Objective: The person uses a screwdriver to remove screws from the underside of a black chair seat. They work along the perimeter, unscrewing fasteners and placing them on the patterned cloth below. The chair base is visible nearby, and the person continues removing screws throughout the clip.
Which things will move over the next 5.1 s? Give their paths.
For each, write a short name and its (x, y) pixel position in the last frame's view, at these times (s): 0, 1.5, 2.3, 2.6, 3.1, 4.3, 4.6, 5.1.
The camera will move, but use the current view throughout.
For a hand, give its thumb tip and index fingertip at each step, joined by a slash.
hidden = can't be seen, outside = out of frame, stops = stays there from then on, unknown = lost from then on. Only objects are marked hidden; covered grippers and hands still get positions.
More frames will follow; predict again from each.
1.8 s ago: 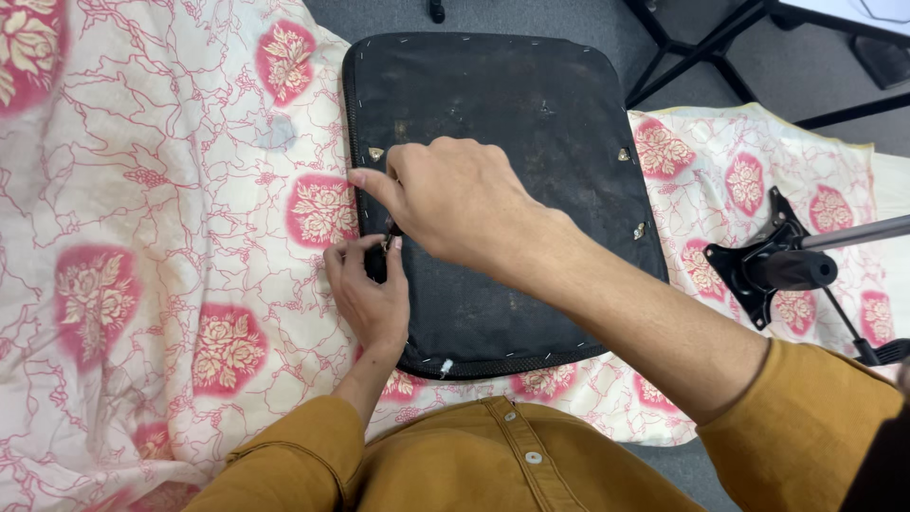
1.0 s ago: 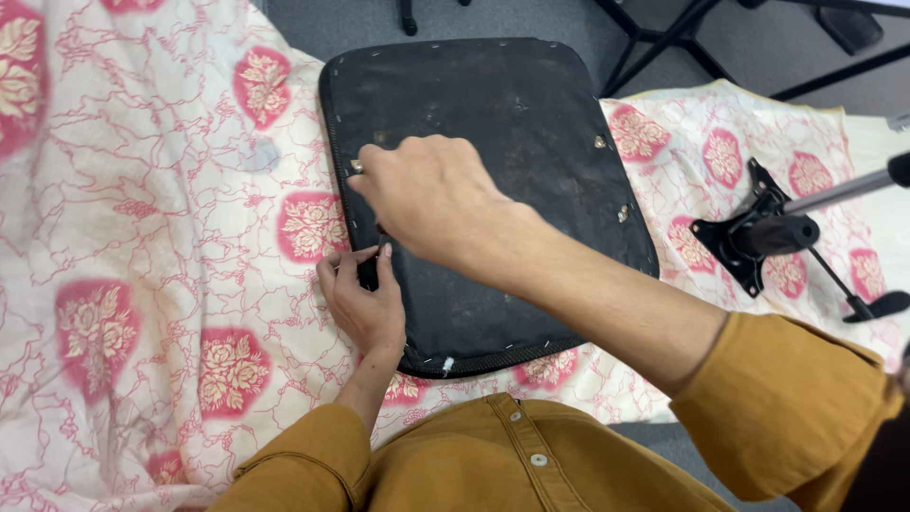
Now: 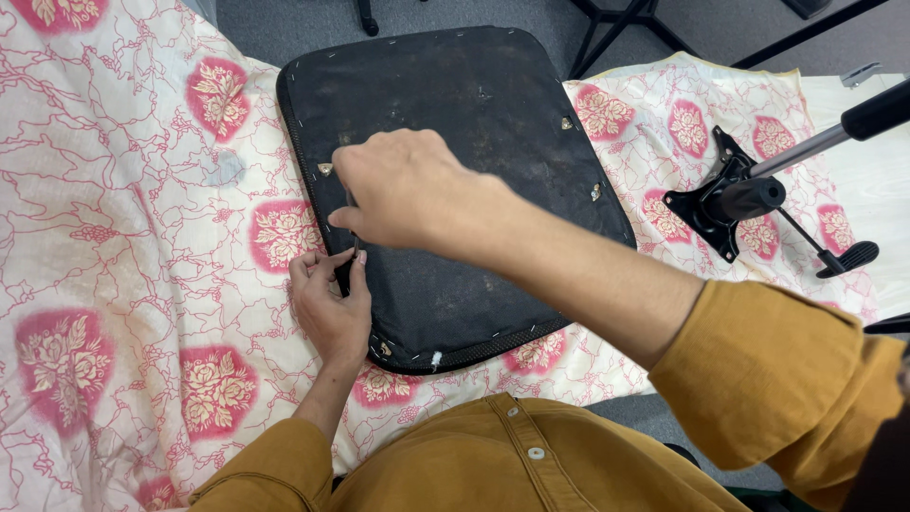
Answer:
black-handled screwdriver: (351, 208) (359, 231) (362, 194) (377, 194) (363, 217) (370, 210) (359, 216) (352, 222)
right hand: (343, 221)/(368, 189) (284, 153)/(280, 175) (342, 133)/(361, 162) (345, 121)/(386, 155) (359, 181)/(372, 151) (384, 204)/(360, 194) (353, 196)/(350, 178) (354, 214)/(345, 212)

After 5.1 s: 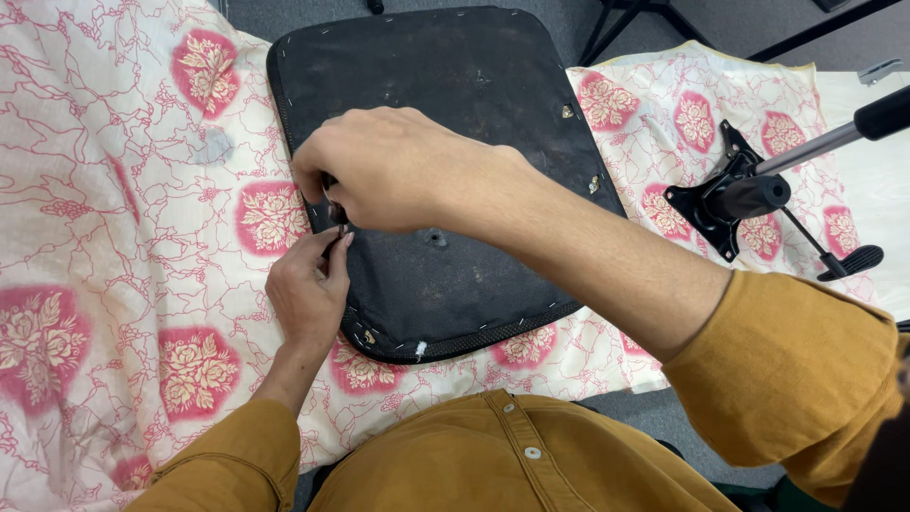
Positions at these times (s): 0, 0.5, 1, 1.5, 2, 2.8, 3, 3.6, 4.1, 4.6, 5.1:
left hand: (347, 236)/(338, 231) (349, 237)/(340, 228) (344, 238)/(334, 230) (346, 239)/(335, 233) (344, 239)/(336, 231) (339, 244)/(318, 214) (348, 242)/(327, 225) (350, 245)/(337, 243) (352, 243)/(334, 239) (347, 241)/(333, 239) (360, 243)/(330, 227)
right hand: (338, 196)/(328, 194) (325, 196)/(345, 181) (307, 183)/(325, 156) (339, 196)/(323, 183) (302, 197)/(316, 172) (321, 174)/(321, 168) (314, 171)/(315, 158) (320, 216)/(339, 163) (327, 195)/(316, 166) (309, 163)/(380, 176) (342, 174)/(325, 169)

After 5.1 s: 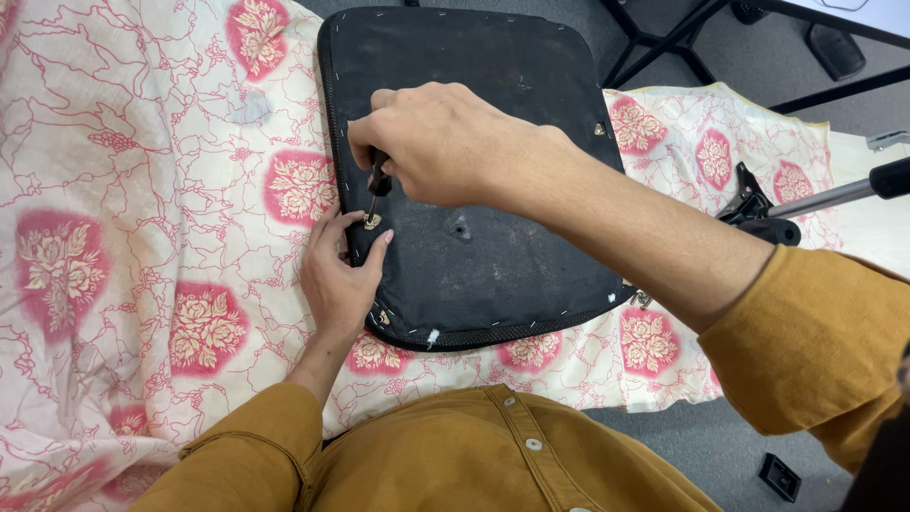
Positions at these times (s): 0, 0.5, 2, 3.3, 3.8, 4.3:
black-handled screwdriver: (378, 176) (385, 194) hidden (388, 176) hidden hidden
left hand: (388, 234)/(360, 215) (376, 223)/(360, 217) (374, 225)/(362, 219) (372, 228)/(361, 226) (368, 229)/(357, 225) (366, 234)/(357, 229)
right hand: (391, 162)/(375, 156) (366, 158)/(416, 164) (356, 191)/(388, 174) (384, 182)/(378, 159) (363, 195)/(358, 184) (350, 178)/(366, 167)

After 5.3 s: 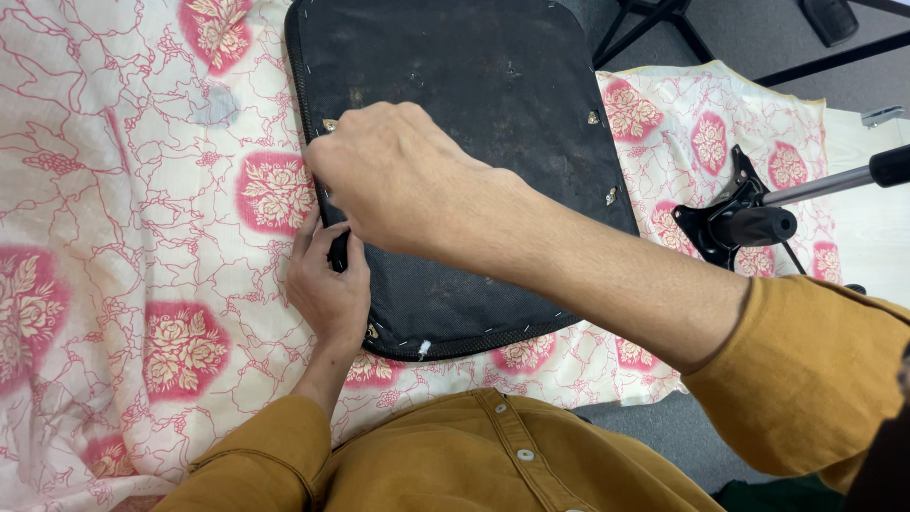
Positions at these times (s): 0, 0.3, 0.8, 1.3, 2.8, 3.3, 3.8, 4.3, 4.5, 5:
black-handled screwdriver: hidden hidden hidden hidden (620, 213) (603, 211) (595, 208) (607, 214) (613, 222) (631, 211)
small metal screw: hidden hidden hidden hidden hidden (647, 245) (616, 239) (615, 258) (611, 268) (557, 293)
left hand: (355, 234)/(346, 227) (355, 236)/(344, 230) (355, 230)/(344, 224) (356, 227)/(343, 222) (619, 234)/(579, 268) (598, 228)/(561, 271) (602, 235)/(586, 265) (617, 255)/(608, 253) (615, 262)/(608, 261) (562, 285)/(564, 279)
right hand: (348, 189)/(358, 181) (340, 193)/(371, 188) (352, 189)/(346, 174) (356, 195)/(389, 174) (673, 234)/(665, 228) (651, 247)/(657, 250) (632, 247)/(621, 238) (627, 256)/(619, 226) (645, 218)/(624, 202) (674, 170)/(659, 174)

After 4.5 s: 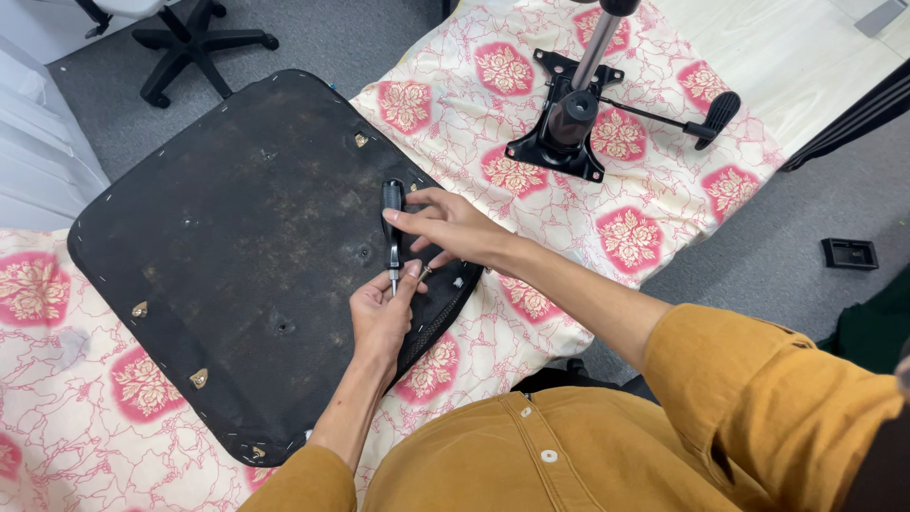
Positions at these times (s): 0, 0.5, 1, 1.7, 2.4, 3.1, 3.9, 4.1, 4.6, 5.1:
black-handled screwdriver: (394, 235) (401, 216) (387, 218) (348, 250) (358, 250) (360, 252) (356, 257) (357, 258) (334, 273) (309, 295)
small metal screw: (424, 273) (399, 320) (362, 330) (309, 345) hidden hidden hidden hidden hidden (235, 462)
left hand: (418, 268)/(423, 266) (394, 314)/(402, 302) (295, 304)/(310, 309) (306, 330)/(302, 326) (263, 411)/(258, 400) (259, 431)/(251, 423) (240, 430)/(237, 421) (240, 430)/(238, 410) (230, 457)/(224, 434) (245, 462)/(236, 451)
right hand: (397, 222)/(410, 204) (398, 163)/(404, 168) (377, 174)/(392, 172) (314, 240)/(334, 218) (327, 219)/(340, 216) (335, 219)/(348, 214) (331, 221)/(345, 220) (331, 219)/(346, 218) (297, 232)/(320, 232) (268, 260)/(294, 260)

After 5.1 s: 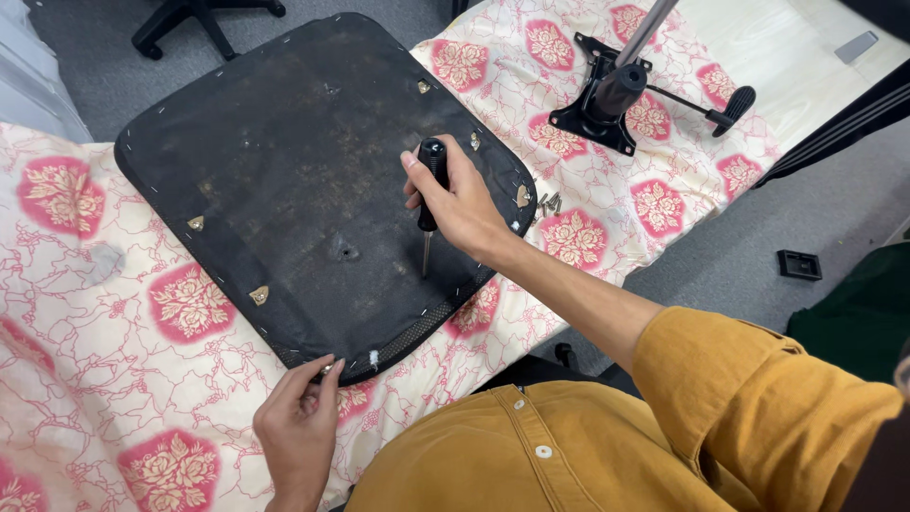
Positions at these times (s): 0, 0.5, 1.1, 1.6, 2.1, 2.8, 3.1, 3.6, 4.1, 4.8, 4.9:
black-handled screwdriver: (429, 201) (428, 207) (417, 206) (416, 215) (380, 246) (298, 326) (296, 322) (253, 344) hidden hidden hidden
small metal screw: (327, 370) (341, 376) (345, 378) (286, 354) (320, 362) (307, 372) (306, 373) hidden hidden hidden hidden
left hand: (337, 370)/(327, 359) (348, 383)/(339, 362) (352, 382)/(346, 366) (300, 355)/(287, 340) (321, 369)/(310, 357) (326, 369)/(311, 362) (326, 372)/(314, 360) (324, 375)/(312, 363) (319, 372)/(308, 366) (326, 396)/(316, 399) (326, 391)/(316, 396)
right hand: (405, 156)/(414, 167) (407, 160)/(414, 171) (394, 164)/(401, 174) (395, 166)/(400, 173) (358, 195)/(364, 206) (268, 319)/(273, 303) (263, 337)/(273, 314) (228, 374)/(200, 328) (284, 384)/(259, 373) (271, 393)/(270, 369) (259, 397)/(268, 377)

